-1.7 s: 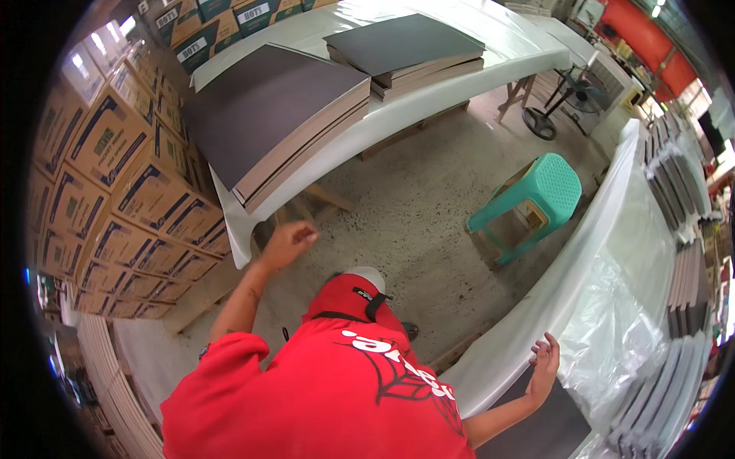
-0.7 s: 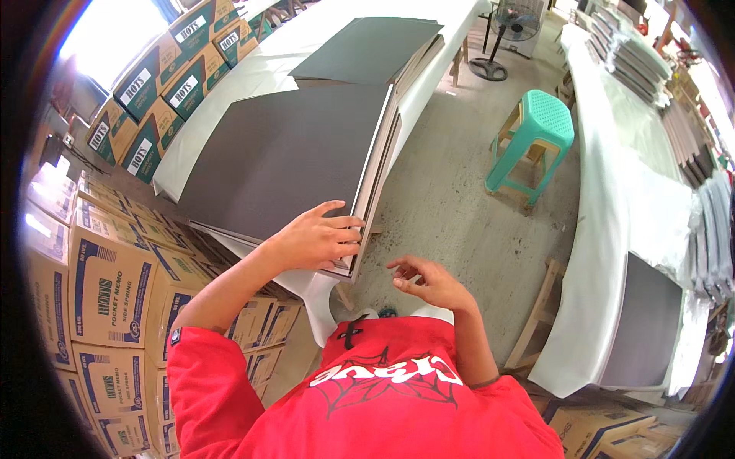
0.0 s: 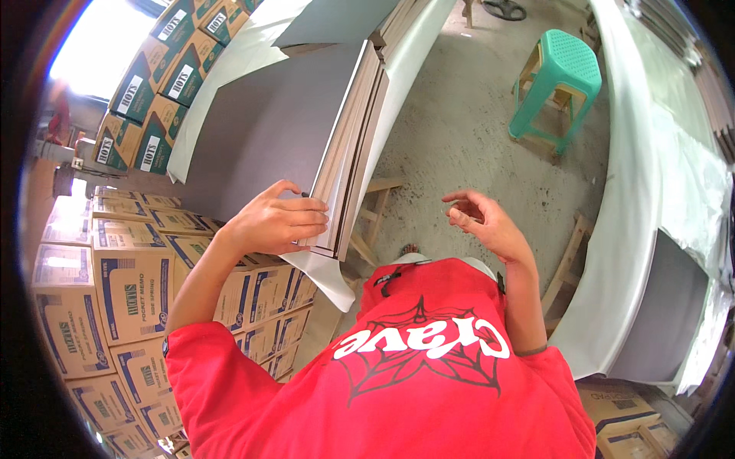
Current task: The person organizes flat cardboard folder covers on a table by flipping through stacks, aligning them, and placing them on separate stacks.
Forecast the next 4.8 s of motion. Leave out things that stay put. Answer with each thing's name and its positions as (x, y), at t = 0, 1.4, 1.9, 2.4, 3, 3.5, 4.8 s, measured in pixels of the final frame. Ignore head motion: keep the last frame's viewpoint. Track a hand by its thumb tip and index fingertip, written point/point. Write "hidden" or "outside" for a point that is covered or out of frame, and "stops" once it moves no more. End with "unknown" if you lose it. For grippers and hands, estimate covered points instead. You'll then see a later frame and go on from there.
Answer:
stack of black cardboard covers: (276, 143) (305, 100) (305, 102) (269, 138) (276, 140) (278, 131) (389, 154)
left hand: (308, 245)/(324, 228) (302, 256)/(315, 255) (311, 253)/(314, 254) (314, 250)/(334, 241) (316, 244)/(319, 242) (305, 248)/(321, 240) (237, 158)/(252, 166)
right hand: (452, 214)/(448, 204) (313, 139)/(330, 154) (397, 119)/(401, 148) (378, 164)/(384, 173) (390, 169)/(398, 181) (358, 172)/(363, 186) (518, 152)/(486, 175)

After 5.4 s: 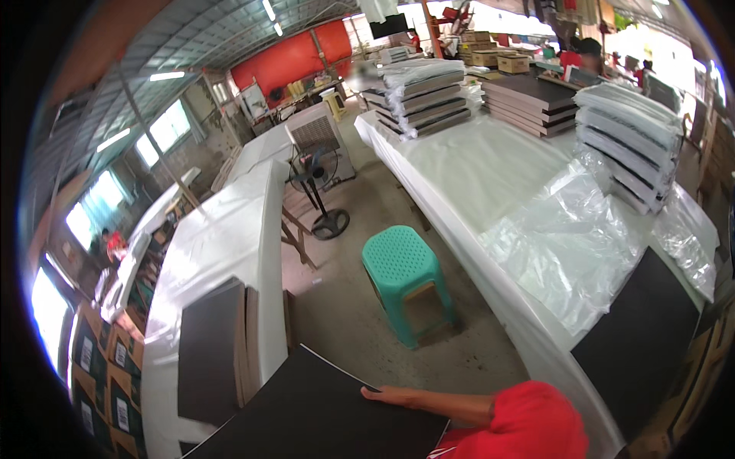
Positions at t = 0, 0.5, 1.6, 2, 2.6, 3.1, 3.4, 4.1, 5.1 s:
stack of black cardboard covers: (310, 419) (390, 254) (514, 191) (502, 201) (492, 208) (507, 194) (505, 192) (505, 165) (502, 145)
left hand: (187, 419)/(201, 418) (254, 240)/(266, 245) (429, 148)/(445, 151) (410, 146)/(437, 150) (413, 79)/(425, 76) (453, 84)/(443, 83) (456, 87)/(447, 84) (460, 113)/(470, 102) (464, 120)/(471, 113)
right hand: (362, 390)/(364, 405) (490, 267)/(483, 275) (557, 269)/(576, 263) (560, 276)/(572, 281) (558, 254)/(573, 265) (547, 236)/(567, 245) (544, 233)/(567, 246) (541, 239)/(559, 247) unknown

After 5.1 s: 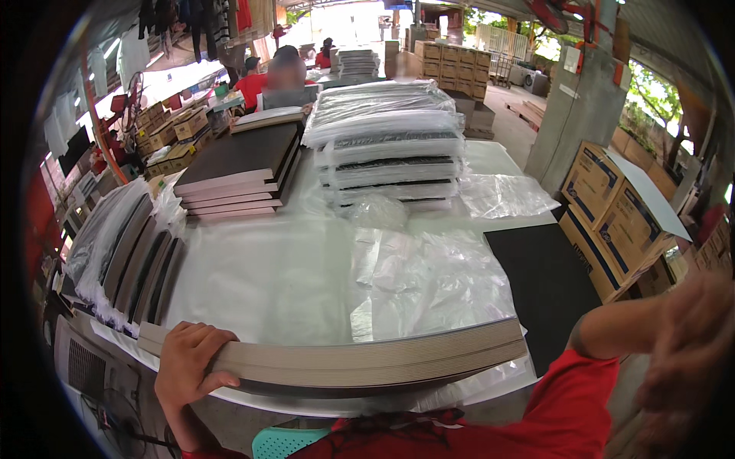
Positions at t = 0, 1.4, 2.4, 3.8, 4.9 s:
stack of black cardboard covers: (339, 367) (321, 385) (400, 380) (411, 371) (407, 372)
left hand: (250, 389)/(229, 343) (251, 392)/(230, 350) (233, 388)/(211, 348) (220, 371)/(203, 333) (214, 368)/(201, 326)

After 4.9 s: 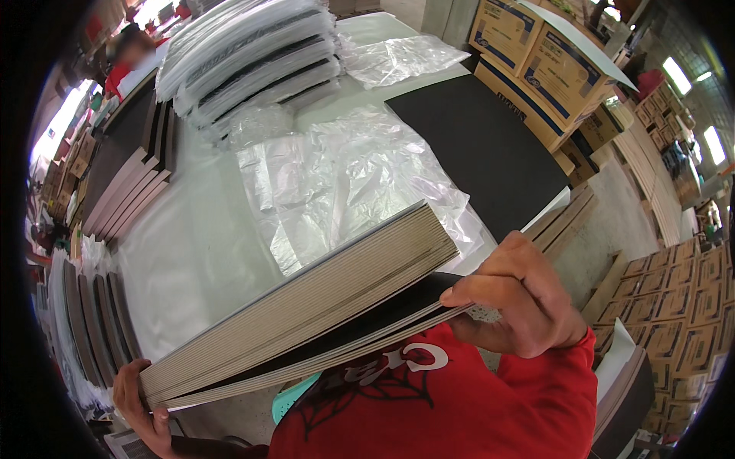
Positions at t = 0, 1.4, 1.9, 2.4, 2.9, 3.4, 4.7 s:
right hand: (455, 308)/(455, 283) (438, 316)/(460, 259) (437, 315)/(454, 238) (439, 316)/(462, 250) (435, 319)/(462, 266) (419, 342)/(450, 235) (415, 333)/(447, 227)

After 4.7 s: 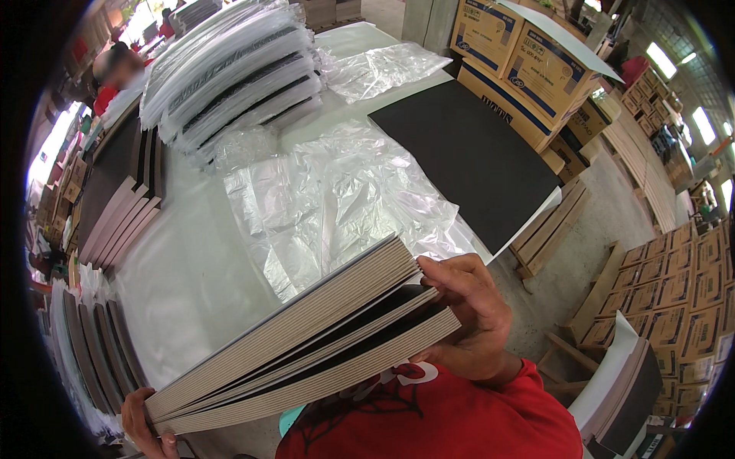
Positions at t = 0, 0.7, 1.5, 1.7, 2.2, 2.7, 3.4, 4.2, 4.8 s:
stack of black cardboard covers: (315, 350) (314, 351) (308, 353) (304, 358) (304, 354) (297, 347) (301, 345) (299, 346) (301, 351)
right hand: (403, 361)/(426, 261) (406, 358)/(429, 270) (425, 358)/(455, 298) (406, 384)/(432, 311) (393, 376)/(422, 262) (392, 360)/(422, 259) (391, 356)/(420, 249) (391, 356)/(418, 254) (397, 364)/(427, 287)

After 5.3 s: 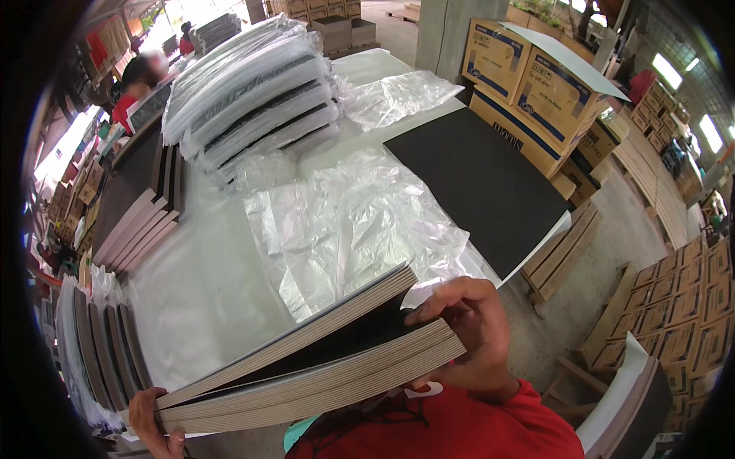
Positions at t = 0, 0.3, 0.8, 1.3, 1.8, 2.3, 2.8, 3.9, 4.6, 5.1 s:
stack of black cardboard covers: (319, 365) (320, 364) (318, 361) (319, 360) (318, 361) (300, 360) (245, 381) (267, 388) (272, 395) (279, 379)
single black cardboard cover: hidden hidden hidden hidden hidden hidden (260, 329) (244, 296) stops
left hand: (177, 425)/(159, 390) (178, 425)/(159, 390) (177, 423)/(158, 389) (177, 423)/(157, 386) (177, 424)/(158, 389) (179, 422)/(159, 392) (195, 418)/(163, 385) (219, 437)/(183, 407) (213, 444)/(169, 408) (199, 447)/(177, 428)
right hand: (411, 388)/(435, 288) (407, 387)/(424, 274) (405, 376)/(423, 279) (404, 370)/(429, 284) (403, 374)/(426, 274) (398, 364)/(418, 269) (418, 358)/(396, 262) (417, 356)/(390, 294) (395, 366)/(382, 294) (402, 360)/(385, 301)

